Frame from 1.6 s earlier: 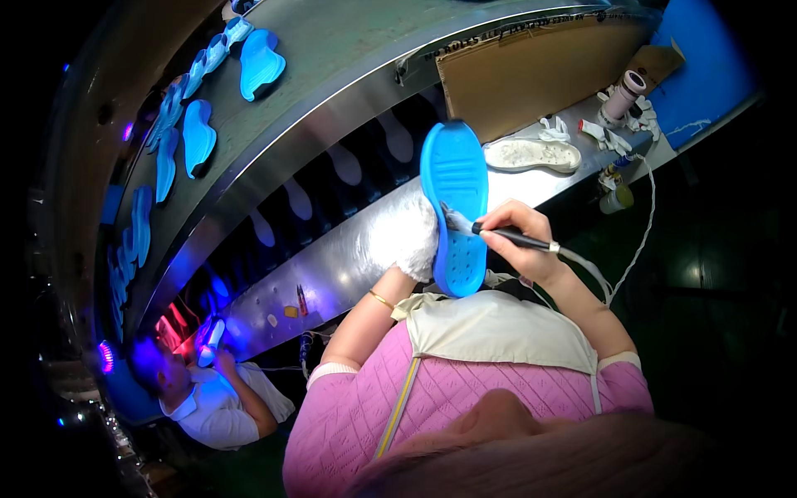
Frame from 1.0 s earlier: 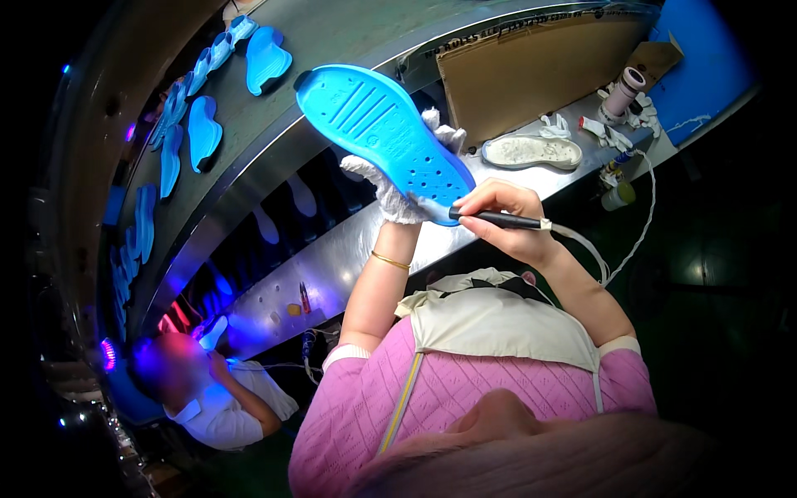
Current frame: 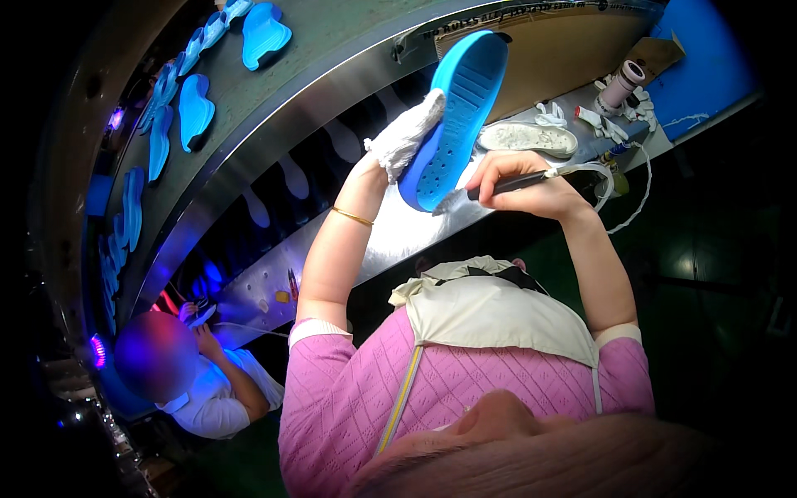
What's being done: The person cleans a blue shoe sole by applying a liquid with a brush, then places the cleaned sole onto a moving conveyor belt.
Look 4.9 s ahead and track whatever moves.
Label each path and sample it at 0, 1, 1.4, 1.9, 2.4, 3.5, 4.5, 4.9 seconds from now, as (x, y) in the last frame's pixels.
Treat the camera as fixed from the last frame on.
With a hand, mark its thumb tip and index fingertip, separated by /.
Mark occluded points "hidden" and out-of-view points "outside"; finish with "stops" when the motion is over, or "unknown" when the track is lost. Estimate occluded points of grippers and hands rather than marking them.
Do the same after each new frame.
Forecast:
black-handled brush with feed tube: (501, 187) (535, 145) (539, 156) (497, 177) (495, 203) (490, 192) (467, 201) (481, 184)
blue shoe sole: (455, 122) (415, 87) (474, 165) (470, 169) (441, 159) (422, 117) (456, 131) (469, 164)
left hand: (438, 92)/(461, 105) (352, 97)/(404, 80) (426, 145)/(466, 141) (409, 130)/(455, 124) (378, 121)/(438, 109) (353, 126)/(427, 89) (393, 89)/(435, 104) (434, 109)/(454, 127)
right hand: (485, 203)/(484, 201) (522, 158)/(522, 146) (519, 154)/(526, 143) (485, 176)/(492, 161) (473, 215)/(475, 201) (465, 199)/(467, 189) (456, 209)/(454, 203) (467, 210)/(467, 201)

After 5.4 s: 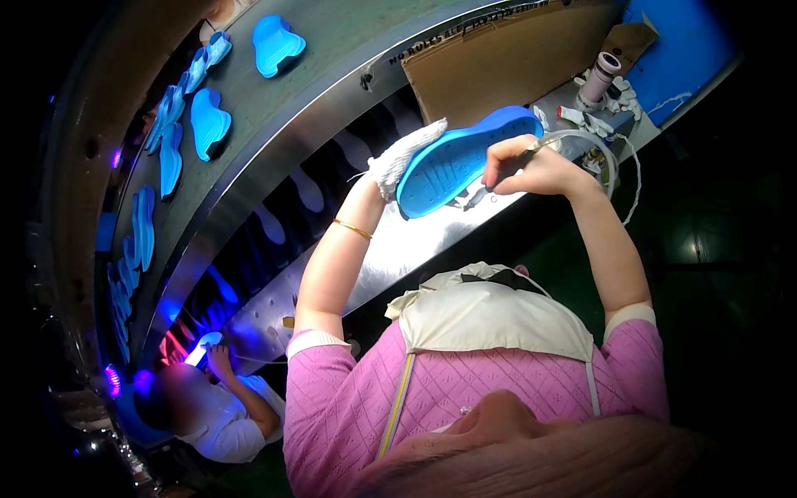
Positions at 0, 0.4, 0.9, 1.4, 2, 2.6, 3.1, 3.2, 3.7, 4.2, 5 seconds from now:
black-handled brush with feed tube: (501, 174) (532, 104) (499, 169) (531, 122) (489, 160) (509, 172) (468, 165) (453, 187) (452, 222) (481, 231) (476, 226)
blue shoe sole: (463, 157) (454, 150) (426, 138) (361, 2) outside outside outside outside outside hidden hidden
blue shoe sole: (276, 45) (276, 45) (276, 45) (276, 45) (271, 52) (385, 251) (436, 214) (440, 212) (420, 214) (421, 204) (358, 161)
left hand: (440, 122)/(459, 140) (412, 129)/(468, 140) (389, 130)/(431, 132) (335, 12)/(383, 3) (286, 93)/(280, 83) (297, 153)/(360, 151) (365, 173)/(421, 153) (365, 172)/(415, 154) (352, 170)/(413, 155) (375, 198)/(430, 184) (298, 197)/(389, 123)
right hand: (494, 191)/(493, 182) (514, 108)/(514, 100) (488, 173)/(490, 168) (516, 132)/(520, 121) (474, 167)/(477, 156) (492, 175)/(501, 164) (442, 169)/(453, 153) (432, 186)/(441, 169) (439, 229)/(438, 213) (464, 233)/(467, 225) (462, 235)/(466, 225)

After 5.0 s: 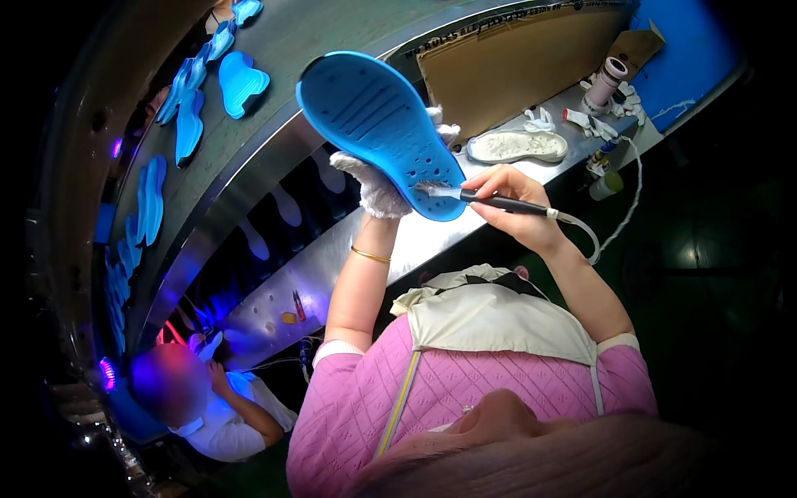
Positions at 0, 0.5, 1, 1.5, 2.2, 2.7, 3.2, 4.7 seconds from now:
black-handled brush with feed tube: (491, 200) (489, 197) (496, 194) (526, 163) (506, 184) (479, 226) (515, 182) (492, 210)
blue shoe sole: (381, 132) (450, 135) (443, 150) (386, 114) (461, 186) (427, 170) (436, 155) (443, 120)
left hand: (319, 163)/(411, 100) (416, 112)/(454, 120) (440, 104)/(453, 125) (330, 114)/(393, 97) (408, 155)/(455, 146) (369, 149)/(419, 128) (362, 162)/(442, 130) (373, 113)/(438, 110)
right hand: (477, 208)/(482, 199) (478, 215)/(477, 208) (481, 207)/(481, 202) (512, 175)/(513, 161) (482, 182)/(491, 166) (468, 224)/(464, 208) (495, 187)/(494, 175) (481, 222)/(482, 215)

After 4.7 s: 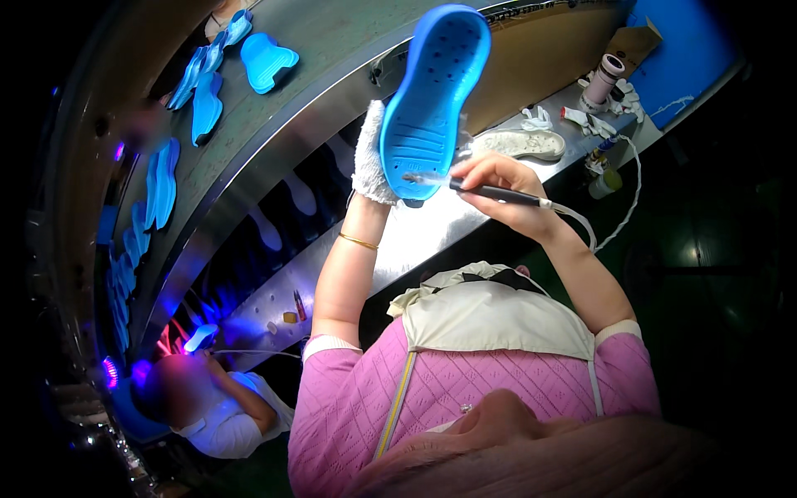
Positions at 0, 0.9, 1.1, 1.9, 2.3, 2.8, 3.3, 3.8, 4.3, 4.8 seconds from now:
black-handled brush with feed tube: (481, 189) (504, 171) (528, 162) (508, 147) (529, 129) (535, 142) (504, 163) (471, 173) (459, 169) (468, 220)
blue shoe sole: (432, 106) (480, 157) (480, 154) (443, 128) (421, 79) outside stops
blue shoe sole: (267, 61) (267, 61) (267, 61) (267, 61) (267, 61) (245, 75) (220, 93) (404, 228) (423, 206) (416, 225)
left hand: (369, 102)/(430, 99) (457, 121)/(471, 146) (450, 116)/(475, 141) (397, 133)/(444, 133) (365, 85)/(437, 91) (318, 35)/(300, 4) (121, 160)/(139, 147) (325, 170)/(403, 152) (348, 162)/(405, 147) (344, 171)/(419, 162)
right hand: (470, 201)/(470, 194) (503, 187)/(500, 184) (508, 179)/(505, 171) (501, 157)/(499, 153) (513, 131)/(514, 126) (517, 148)/(520, 137) (487, 166)/(489, 151) (454, 175)/(463, 158) (439, 171)/(446, 156) (450, 227)/(451, 216)

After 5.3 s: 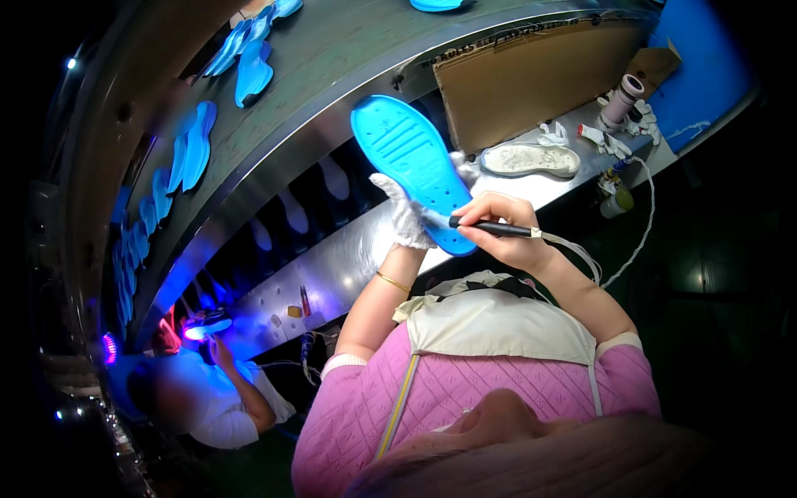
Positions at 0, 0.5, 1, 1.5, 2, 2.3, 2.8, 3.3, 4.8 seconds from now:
black-handled brush with feed tube: (481, 227) (492, 197) (487, 198) (486, 204) (503, 179) (539, 161) (550, 161) (544, 196) (539, 214)
blue shoe sole: (415, 173) (374, 154) (435, 141) (445, 160) (455, 170) (394, 155) (522, 204) (494, 188) (454, 131)
left hand: (365, 179)/(440, 147) (330, 193)/(405, 124) (393, 153)/(450, 130) (443, 129)/(452, 140) (449, 137)/(458, 146) (331, 165)/(389, 128) (479, 181)/(514, 170) (436, 172)/(478, 152) (407, 179)/(455, 129)
right hand: (467, 232)/(467, 224) (483, 209)/(481, 196) (483, 214)/(483, 207) (479, 216)/(477, 215) (502, 195)/(501, 190) (533, 174)/(531, 161) (538, 167)/(541, 153) (534, 204)/(534, 190) (527, 224)/(526, 220)

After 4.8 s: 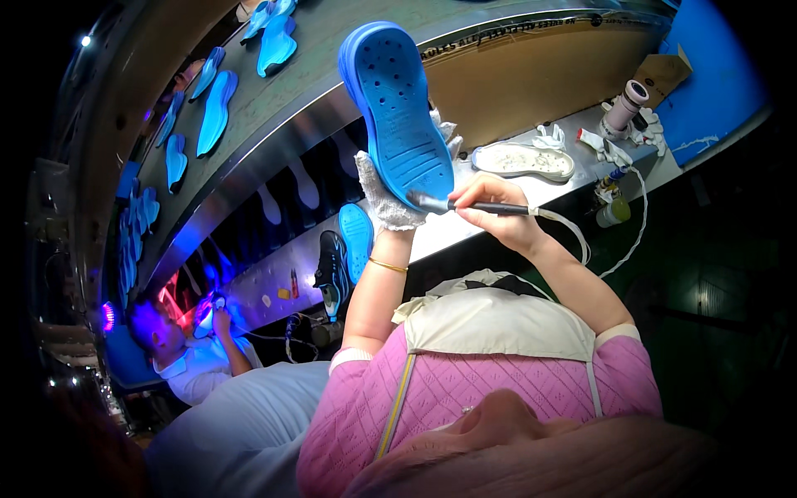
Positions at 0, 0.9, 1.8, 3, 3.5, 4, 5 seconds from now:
black-handled brush with feed tube: (476, 205) (486, 193) (497, 205) (489, 189) (514, 157) (541, 163) (511, 187)
blue shoe sole: (398, 118) (471, 152) (459, 125) (452, 153) (439, 147) outside outside
blue shoe sole: (276, 44) (276, 44) (276, 44) (276, 44) (276, 44) (276, 44) (369, 270)
left hand: (350, 160)/(406, 118) (438, 117)/(455, 127) (411, 122)/(470, 121) (401, 155)/(454, 149) (392, 150)/(439, 143) (370, 20)/(361, 13) (283, 168)/(336, 177)
right hand: (462, 215)/(462, 210) (471, 210)/(473, 208) (480, 210)/(481, 205) (481, 187)/(481, 180) (502, 174)/(496, 172) (528, 168)/(530, 163) (492, 190)/(495, 178)

